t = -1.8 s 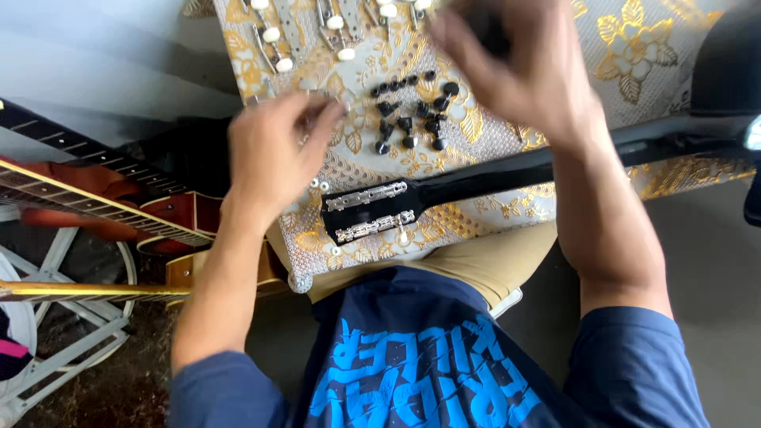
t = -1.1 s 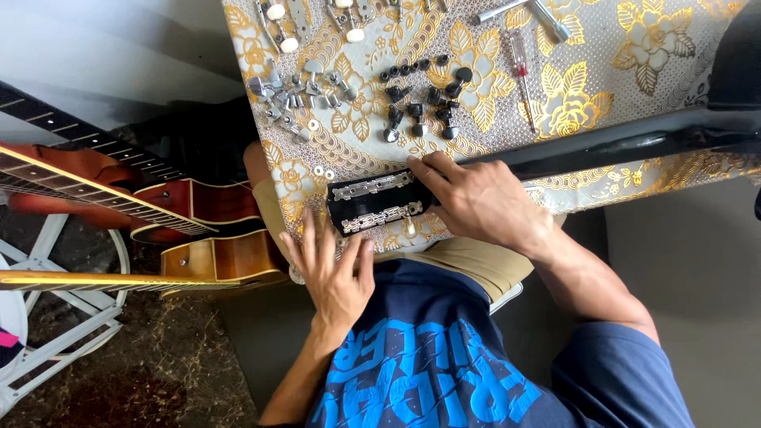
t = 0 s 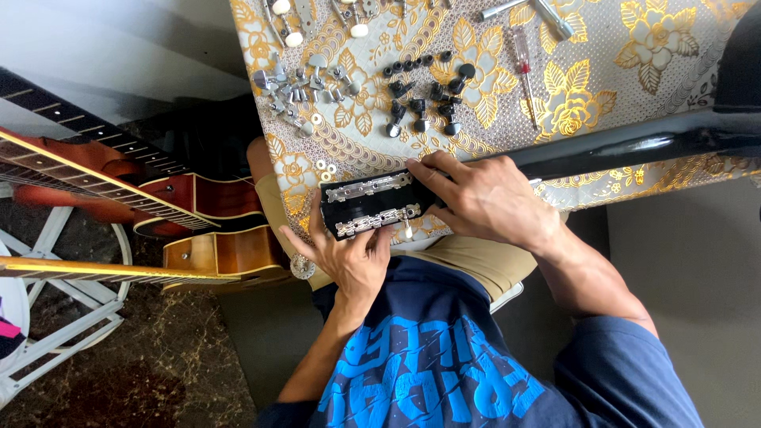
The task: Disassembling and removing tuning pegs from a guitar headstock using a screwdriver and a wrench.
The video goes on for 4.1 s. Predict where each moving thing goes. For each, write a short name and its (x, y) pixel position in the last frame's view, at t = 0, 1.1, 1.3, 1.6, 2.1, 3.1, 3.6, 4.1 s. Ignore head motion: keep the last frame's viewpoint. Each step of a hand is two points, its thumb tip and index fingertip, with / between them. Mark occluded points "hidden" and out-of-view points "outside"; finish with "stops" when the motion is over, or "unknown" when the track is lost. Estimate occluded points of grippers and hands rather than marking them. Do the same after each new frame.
left hand: (391, 214)/(378, 236) (359, 248)/(357, 246) (382, 223)/(377, 221) (403, 216)/(397, 216) (394, 197)/(375, 172) (428, 232)/(411, 199) (420, 210)/(413, 203) (420, 209)/(408, 208)
right hand: (429, 212)/(410, 167) (433, 203)/(417, 162) (430, 230)/(413, 215) (418, 225)/(416, 224) (457, 31)/(462, 40) (521, 174)/(515, 217) (472, 188)/(478, 225) (447, 214)/(454, 232)

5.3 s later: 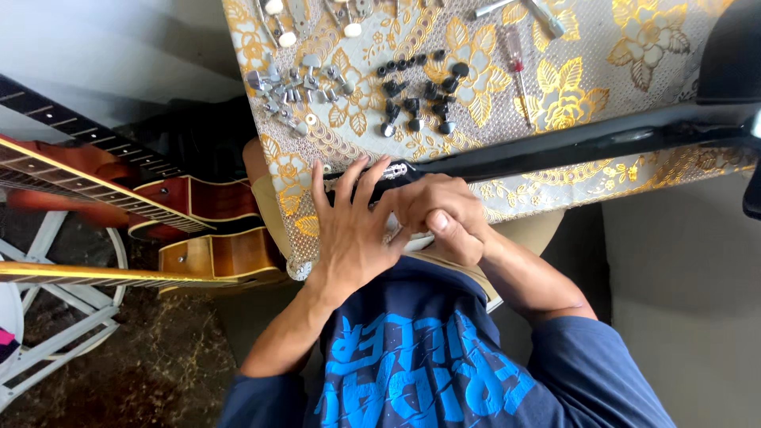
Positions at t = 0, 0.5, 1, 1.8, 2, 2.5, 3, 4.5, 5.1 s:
left hand: (404, 213)/(396, 201) (394, 206)/(402, 192) (394, 207)/(400, 195) (401, 220)/(403, 196) (415, 227)/(402, 198) (401, 208)/(401, 197) stops
right hand: (433, 212)/(412, 234) (409, 238)/(420, 228) (425, 222)/(428, 226) (428, 240)/(438, 226) (424, 235)/(441, 227) (430, 232)/(439, 225) stops

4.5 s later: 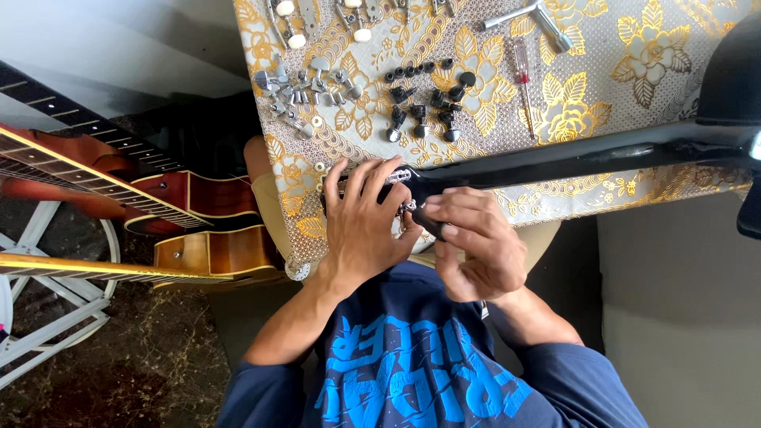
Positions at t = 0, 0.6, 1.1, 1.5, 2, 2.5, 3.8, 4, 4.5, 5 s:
right hand: (427, 242)/(437, 235) (429, 240)/(439, 231) (433, 234)/(444, 226) (436, 240)/(447, 229) (437, 237)/(450, 229) (428, 244)/(445, 231) (428, 235)/(440, 226) (434, 238)/(449, 225) (433, 235)/(447, 227) (433, 236)/(454, 231)

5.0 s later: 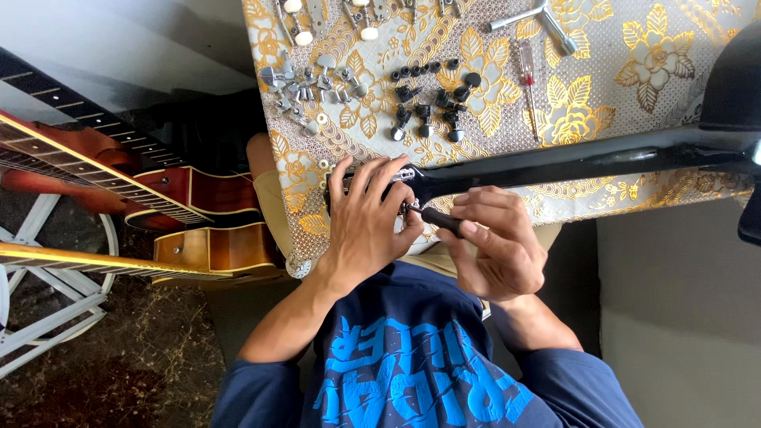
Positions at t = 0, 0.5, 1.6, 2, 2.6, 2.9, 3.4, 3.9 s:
black-handled screwdriver: (440, 219) (439, 217) (439, 221) (435, 222) (447, 225) (463, 224) (486, 219) (529, 102)
left hand: (407, 211)/(406, 203) (407, 211)/(406, 203) (405, 211)/(406, 203) (405, 211)/(406, 204) (406, 212)/(408, 204) (413, 216)/(416, 211) (421, 214)/(420, 212) (415, 201)/(410, 202)
right hand: (438, 233)/(459, 228) (440, 228)/(458, 220) (438, 235)/(453, 226) (437, 241)/(448, 233) (449, 239)/(468, 232) (470, 235)/(494, 230) (513, 228)/(542, 224) (536, 119)/(558, 123)

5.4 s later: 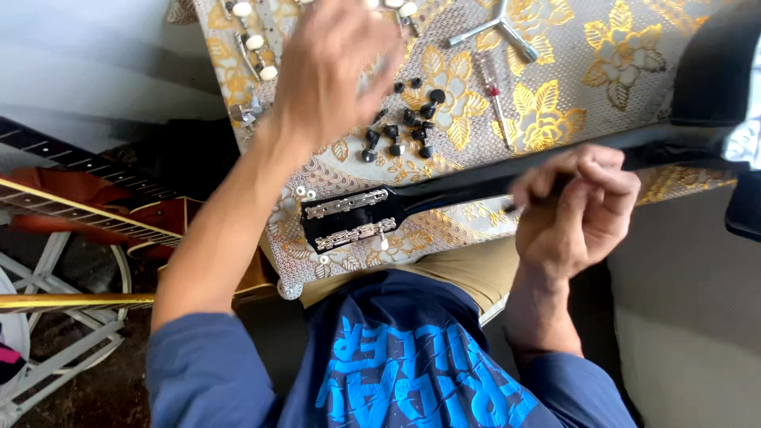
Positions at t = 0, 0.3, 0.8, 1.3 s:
black-handled screwdriver: (549, 190) (535, 184) (513, 175) (492, 166)
left hand: (397, 86)/(393, 84) (374, 238)/(375, 229) (378, 235)/(379, 229) (376, 239)/(372, 231)
right hand: (574, 177)/(573, 175) (388, 252)/(393, 237) (387, 251)/(382, 252) (448, 128)/(447, 132)

